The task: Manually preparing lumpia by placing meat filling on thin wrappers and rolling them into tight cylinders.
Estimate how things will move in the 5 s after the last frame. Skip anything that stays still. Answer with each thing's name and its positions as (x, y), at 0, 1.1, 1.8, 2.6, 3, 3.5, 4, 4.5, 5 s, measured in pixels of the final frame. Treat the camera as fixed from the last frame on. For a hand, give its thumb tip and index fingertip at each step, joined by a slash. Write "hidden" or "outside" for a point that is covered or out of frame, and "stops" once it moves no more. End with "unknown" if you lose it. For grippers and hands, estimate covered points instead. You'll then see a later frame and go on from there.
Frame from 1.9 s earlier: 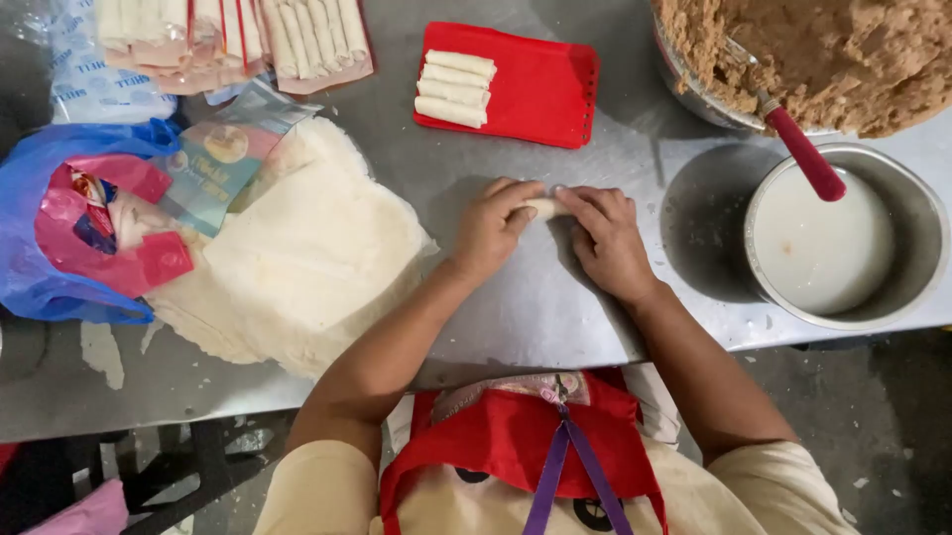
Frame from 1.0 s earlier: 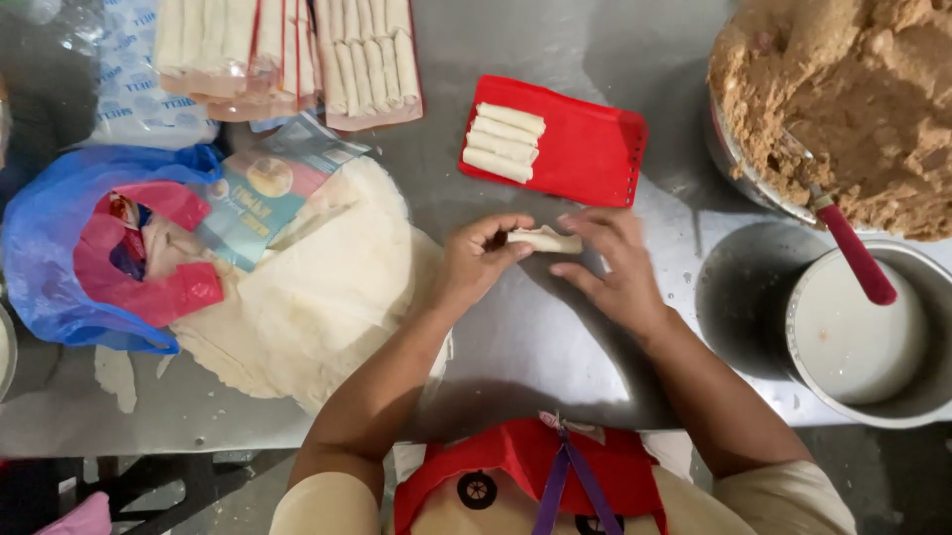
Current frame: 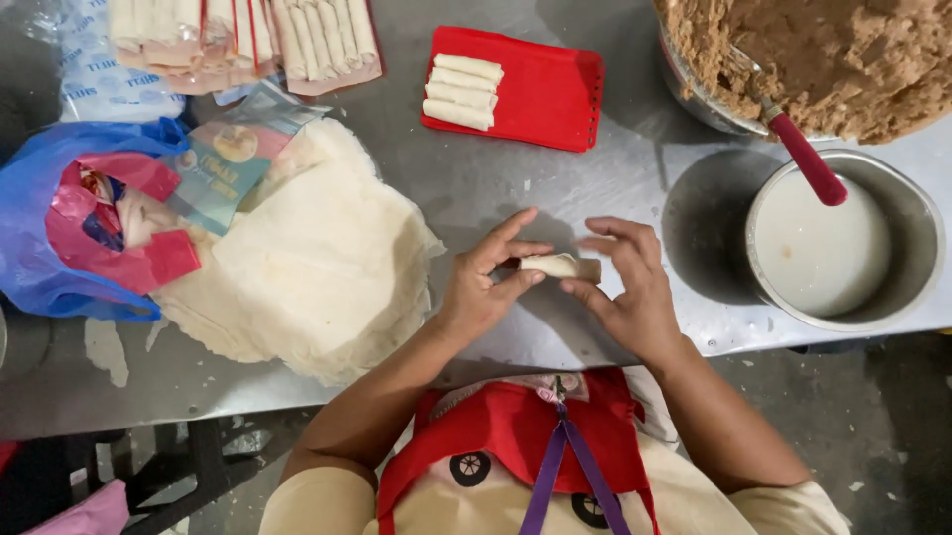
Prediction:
rolled lumpia: (559, 267) (562, 133) (471, 62) (461, 71) stops
lumpia wrapper / roll: hidden hidden hidden hidden hidden (511, 282) (544, 224) (539, 233) (539, 233)
red-handled fork: (784, 126) (784, 126) (784, 126) (784, 126) (784, 126) (784, 126) (791, 123) (729, 168) (673, 209)
left hand: (544, 273)/(532, 209) (478, 157)/(479, 29) (458, 129)/(420, 18) (422, 245)/(427, 226) (368, 269)/(367, 270) (474, 268)/(467, 217) (541, 315)/(548, 269) (507, 291)/(521, 288) (505, 293)/(522, 294)
right hand: (560, 284)/(579, 241) (566, 145)/(577, 129) (487, 69)/(481, 58) (550, 198)/(541, 171) (531, 162)/(533, 122) (537, 240)/(535, 240) (798, 172)/(800, 124) (810, 109)/(790, 77) (693, 226)/(673, 202)

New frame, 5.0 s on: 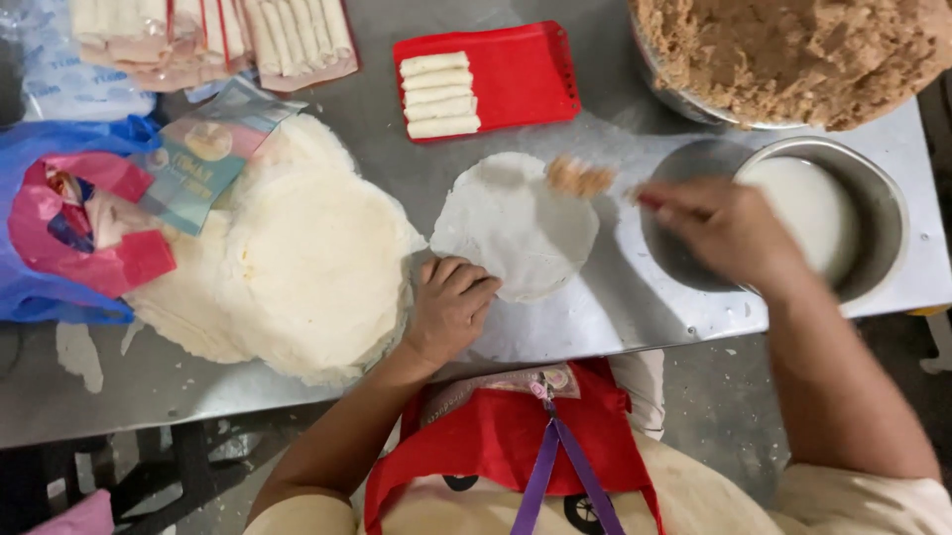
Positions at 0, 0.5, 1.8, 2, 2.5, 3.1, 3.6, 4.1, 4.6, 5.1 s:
red-handled fork: (643, 198) (603, 248) (591, 265) (594, 247) (613, 242) (621, 245) (633, 190) (674, 150) (723, 104) (723, 104)
portion of meat filling: (577, 177) (511, 254) (511, 264) (508, 264) (511, 266) (511, 266) (511, 266) hidden hidden hidden
left hand: (482, 286)/(499, 286) (484, 283)/(493, 283) (492, 293)/(499, 295) (488, 293)/(498, 296) (494, 298)/(500, 288) (494, 305)/(517, 301) (510, 302)/(512, 304) (511, 247)/(517, 242) (522, 281)/(534, 267) (518, 276)/(526, 259)
right hand: (662, 213)/(643, 190) (630, 257)/(605, 249) (609, 266)/(591, 259) (610, 248)/(588, 240) (641, 247)/(610, 236) (649, 254)/(623, 235) (643, 210)/(638, 190) (723, 140)/(724, 72) (540, 268)/(538, 259) (535, 263)/(540, 246)

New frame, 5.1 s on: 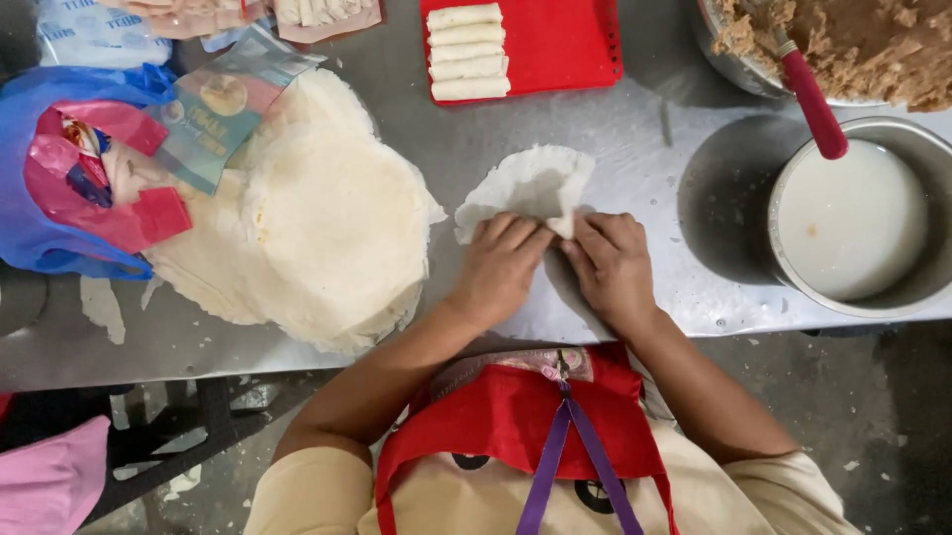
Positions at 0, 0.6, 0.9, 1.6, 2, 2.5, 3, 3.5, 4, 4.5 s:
lumpia wrapper / roll: (528, 196) (533, 202) (536, 205) (534, 208) (529, 208) (537, 209) (538, 206) (541, 200) (537, 200) (549, 184)
left hand: (543, 253)/(553, 236) (522, 244)/(546, 219) (522, 262)/(542, 229) (525, 259)/(546, 235) (529, 263)/(543, 229) (526, 225)/(530, 216) (538, 226)/(542, 217) (534, 212)/(537, 208) (517, 193)/(521, 191) (528, 210)/(539, 170)
right hand: (562, 240)/(568, 223) (544, 248)/(544, 242) (695, 238)/(710, 214) (556, 237)/(552, 178) (524, 207)/(534, 151) (547, 236)/(552, 218) (548, 234)/(553, 214) (548, 191)/(559, 192) (553, 200)/(553, 196) (577, 183)/(552, 175)

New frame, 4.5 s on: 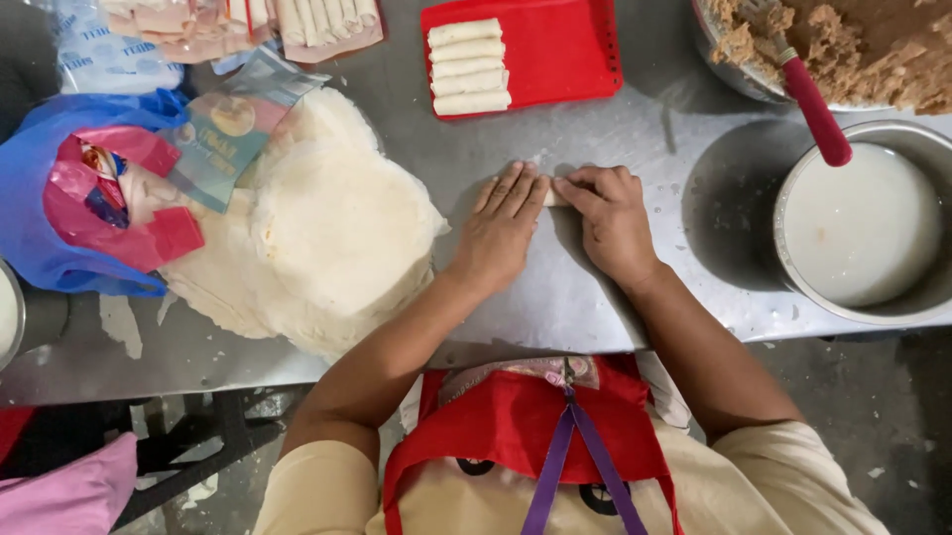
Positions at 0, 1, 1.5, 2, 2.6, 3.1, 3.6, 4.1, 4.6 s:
lumpia wrapper / roll: (553, 195) (553, 119) (475, 9) (463, 10) stops
plastic-wrapped pack of lumpia: (330, 25) (330, 25) (330, 25) outside outside outside outside outside outside
left hand: (533, 221)/(544, 181) (524, 150)/(498, 23) (500, 118)/outside outside outside outside outside outside outside
right hand: (581, 193)/(556, 186) (578, 127)/(577, 110) outside (500, 6)/outside (503, 11)/outside (506, 11)/outside (504, 10)/outside (504, 8)/outside (504, 1)/outside

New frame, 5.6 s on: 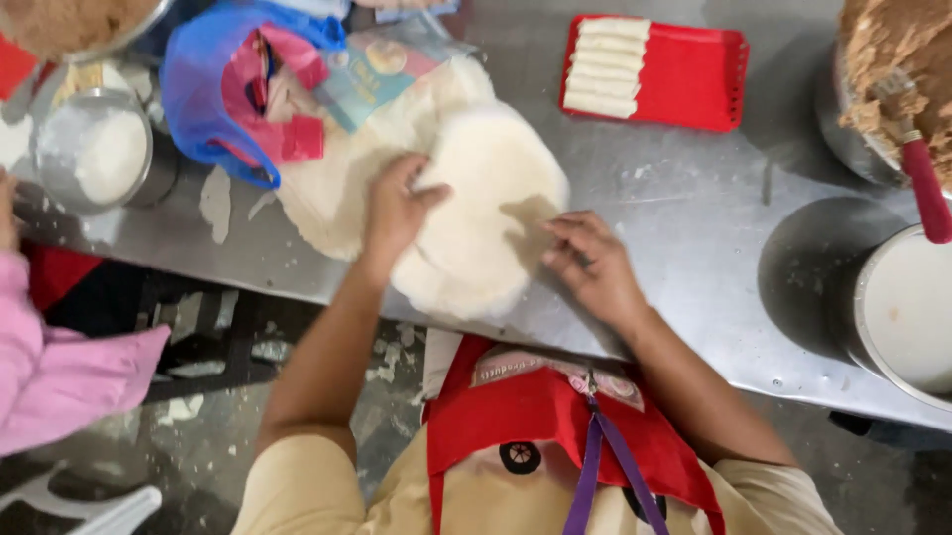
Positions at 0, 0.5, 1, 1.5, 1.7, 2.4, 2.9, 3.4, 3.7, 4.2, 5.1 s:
stack of round lumpia wrappers: (483, 208) (564, 192) (420, 125) (431, 94) stops
stack of round lumpia wrappers: hidden (493, 249) (382, 290) (559, 207) (572, 214) (598, 219) (586, 225) (629, 237) (546, 244) (467, 163) (462, 153)
thin stack of lumpia wrappers: hidden hidden hidden hidden hidden hidden hidden hidden (630, 267) (779, 233) (624, 230)
left hand: (450, 190)/(430, 161) (477, 185)/(467, 162) (410, 255)/(405, 225) (489, 213)/(488, 191) (508, 218)/(511, 216) (542, 248)/(540, 229) (514, 258)/(516, 239) (588, 259)/(604, 236) (525, 210)/(511, 195) (466, 184)/(404, 123) (586, 263)/(588, 249)
right hand: (544, 255)/(543, 229) (577, 221)/(563, 222) (444, 224)/(458, 111) (590, 294)/(578, 274) (551, 322)/(553, 262) (590, 260)/(592, 259) (627, 239)/(622, 248) (587, 259)/(598, 230) (664, 234)/(654, 234) (794, 239)/(788, 226) (599, 248)/(591, 238)

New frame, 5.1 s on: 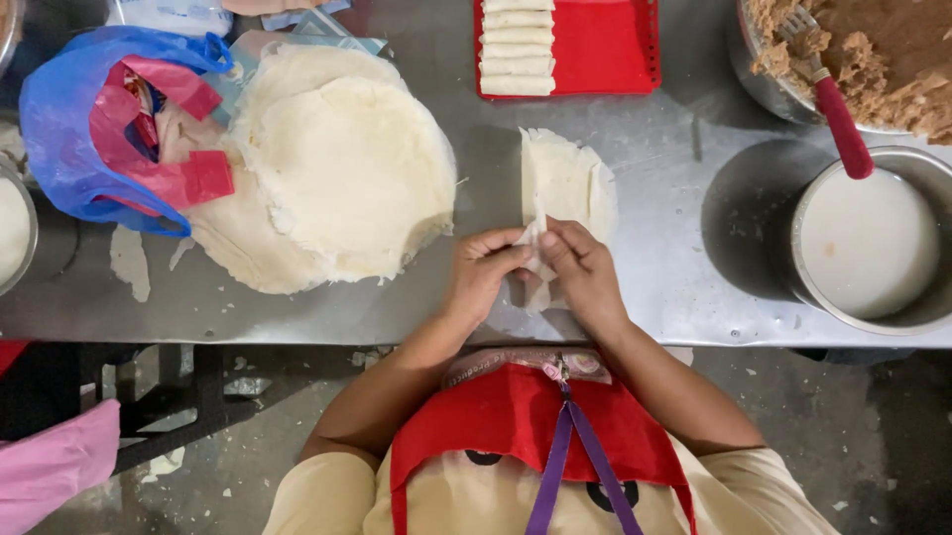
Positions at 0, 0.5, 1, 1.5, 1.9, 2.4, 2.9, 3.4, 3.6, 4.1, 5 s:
thin stack of lumpia wrappers: (565, 208) (562, 210) (565, 224) (552, 240) (548, 247) (541, 241) (498, 223) (461, 203) (426, 198) (508, 185) (510, 199)
single translucent lumpia wrapper: hidden hidden hidden hidden hidden hidden (589, 219) (623, 201) (603, 204) (640, 196) (640, 196)
left hand: (534, 249)/(534, 233) (504, 249)/(501, 228) (527, 214)/(522, 203) (527, 233)/(525, 215) (513, 235)/(512, 229) (496, 201)/(503, 189) (453, 184)/(456, 189) (400, 189)/(406, 192) (374, 176)/(380, 180) (437, 155)/(436, 141) (504, 241)/(488, 188)
right hand: (543, 232)/(534, 222) (549, 228)/(546, 229) (550, 239)/(547, 227) (544, 239)/(561, 199) (563, 210)/(560, 202) (603, 210)/(594, 206) (641, 214)/(623, 204) (690, 203)/(683, 211) (638, 245)/(665, 203) (548, 224)/(545, 194) (499, 226)/(502, 198)

